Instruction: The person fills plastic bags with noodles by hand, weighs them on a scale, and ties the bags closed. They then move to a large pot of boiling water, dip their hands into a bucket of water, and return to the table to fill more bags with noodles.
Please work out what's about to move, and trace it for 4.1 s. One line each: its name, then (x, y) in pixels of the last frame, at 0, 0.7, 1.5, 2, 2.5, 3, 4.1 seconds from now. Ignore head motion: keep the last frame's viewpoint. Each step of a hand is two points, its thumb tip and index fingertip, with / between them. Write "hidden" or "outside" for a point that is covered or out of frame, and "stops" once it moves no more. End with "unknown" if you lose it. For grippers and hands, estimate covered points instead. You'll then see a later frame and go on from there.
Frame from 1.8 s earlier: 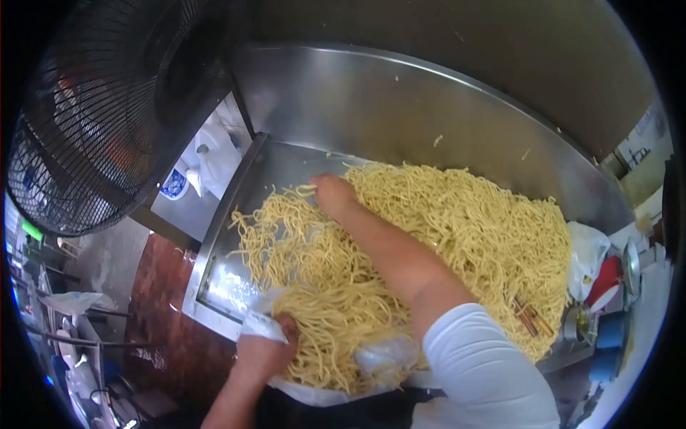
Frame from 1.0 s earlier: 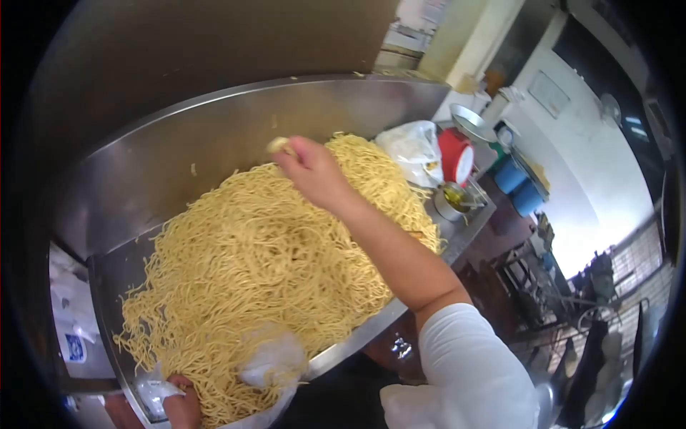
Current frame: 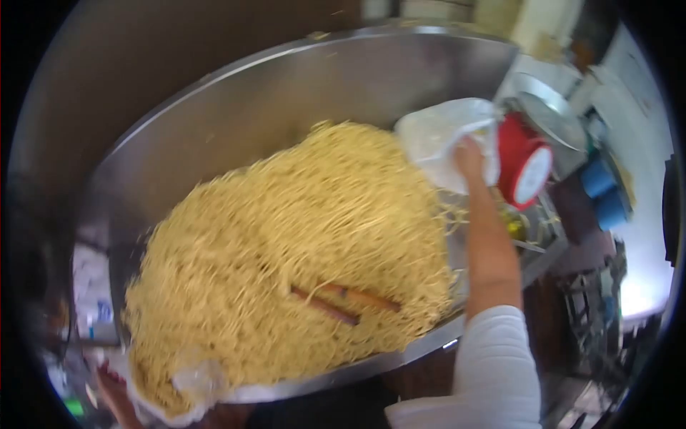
white plastic bag of noodles: (177, 386) (120, 386) (130, 381) (145, 378) (143, 376) (136, 376) (134, 383)
right hand: (453, 142)/(460, 134) (153, 359)/(128, 341) (115, 352)/(110, 338) (167, 283)/(165, 275) (120, 348)/(127, 332) (171, 382)/(155, 360) (81, 339)/(88, 335)

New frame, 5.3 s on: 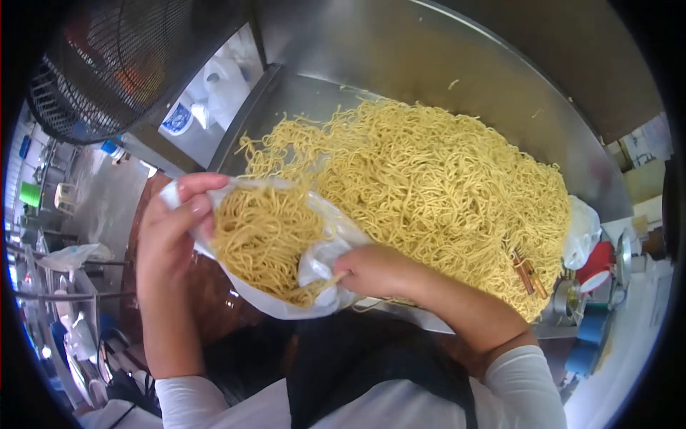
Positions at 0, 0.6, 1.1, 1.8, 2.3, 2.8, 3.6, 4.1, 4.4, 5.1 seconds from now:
white plastic bag of noodles: (273, 247) (298, 235) (307, 237) (277, 197) (266, 195) (345, 215) (632, 257) (642, 262) (638, 263) (638, 254)
left hand: (203, 203)/(217, 178) (177, 193)/(232, 168) (372, 259)/(368, 215) (204, 92)/(206, 103) (194, 115)/(196, 125) (316, 86)/(356, 96) unknown
right hand: (343, 280)/(344, 277) (353, 237)/(388, 235) (362, 210)/(377, 200) (320, 317)/(307, 291) (374, 308)/(371, 299) (442, 271)/(440, 252) (624, 295)/(622, 282) (637, 293)/(633, 289) (620, 307)/(621, 300) (546, 297)/(539, 277)

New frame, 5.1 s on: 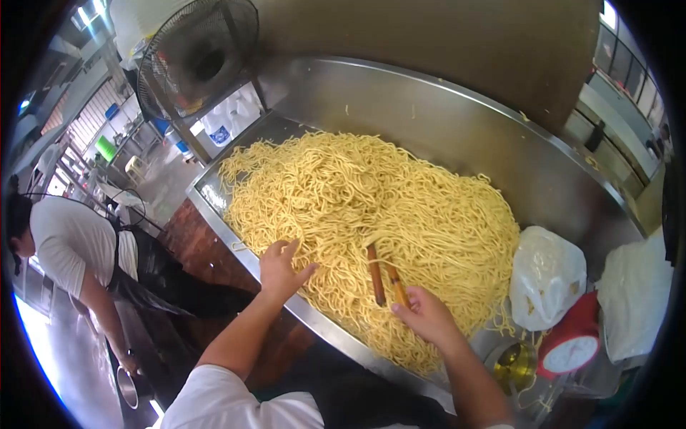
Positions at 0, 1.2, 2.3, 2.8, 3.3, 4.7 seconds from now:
pair of long wooden sticks: (387, 279) (427, 271) (330, 223) (347, 263) (394, 290) (509, 333)
heap of yellow noodles: (370, 231) (349, 223) (339, 221) (348, 222) (356, 232) (383, 245)
left hand: (313, 264)/(292, 239) (316, 187)/(314, 178) (265, 231)/(279, 205) (278, 193)/(281, 188) (367, 216)/(376, 212) (419, 152)/(413, 136)
right hand: (392, 309)/(406, 290) (495, 406)/(507, 364) (334, 253)/(345, 239) (339, 346)/(370, 311) (381, 342)/(399, 317) (510, 410)/(526, 376)

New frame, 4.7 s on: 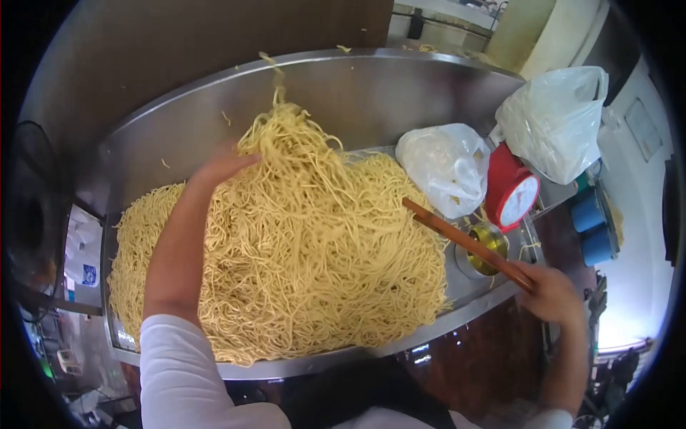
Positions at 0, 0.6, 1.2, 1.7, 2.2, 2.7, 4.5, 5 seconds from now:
pair of long wooden sticks: (469, 245) (400, 266) (406, 290) (399, 288) (403, 299) stops
large handful of yellow noodles: hidden hidden hidden (127, 213) (102, 131) (80, 104) hidden hidden
heap of yellow noodles: (289, 257) (271, 257) (288, 267) (275, 258) stops
left hand: (255, 154)/(238, 142) (173, 232)/(171, 225) (159, 229)/(152, 216) (93, 178)/(102, 173) unknown
right hand: (527, 293)/(514, 262) (385, 293)/(392, 272) (380, 347)/(396, 329) (369, 356)/(385, 338) (422, 324)/(435, 297) (135, 190)/(147, 149) unknown

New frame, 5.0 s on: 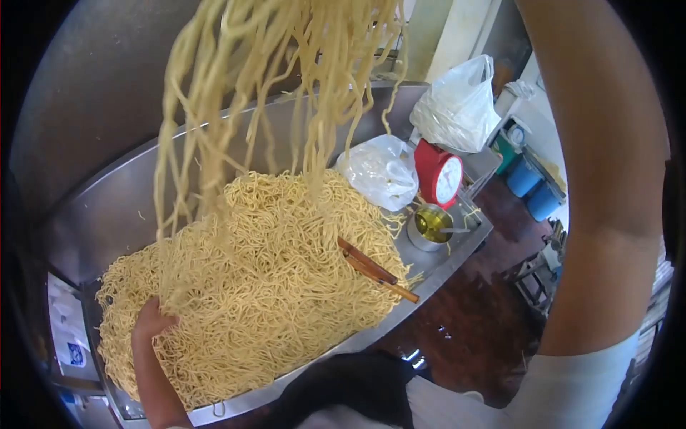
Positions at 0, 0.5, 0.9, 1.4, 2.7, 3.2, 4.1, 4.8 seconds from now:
large handful of yellow noodles: hidden (314, 116) (378, 178) (373, 204) (427, 115) (375, 186) (383, 211) (434, 92)

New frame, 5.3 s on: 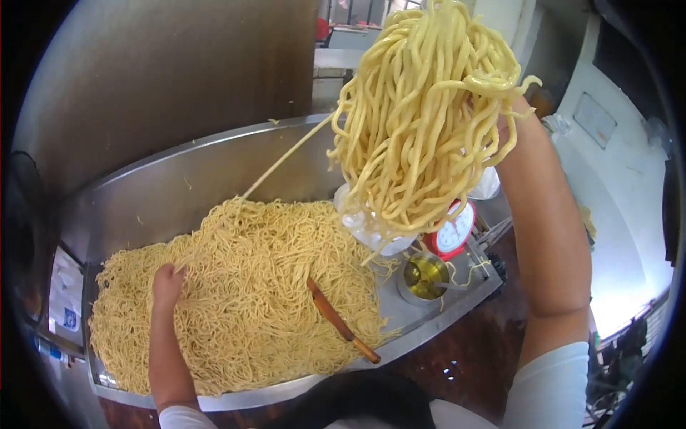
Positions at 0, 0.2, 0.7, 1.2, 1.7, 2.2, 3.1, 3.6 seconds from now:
white plastic bag of noodles: (482, 182) (482, 182) (482, 182) (482, 182) (510, 143) (537, 127) (498, 142) (517, 158)
large handful of yellow noodles: (423, 118) (432, 103) (485, 70) (558, 69) (563, 66) (484, 132) (478, 126) (488, 133)
left hand: (181, 265)/(178, 273) (153, 274)/(155, 285) (158, 284)/(153, 287) (455, 127)/(454, 125) (506, 134)/(502, 138) (480, 67)/(482, 71) (447, 64)/(448, 67) (438, 77)/(440, 80)
right hand: (416, 21)/(399, 35) (414, 11)/(396, 18) outside unknown

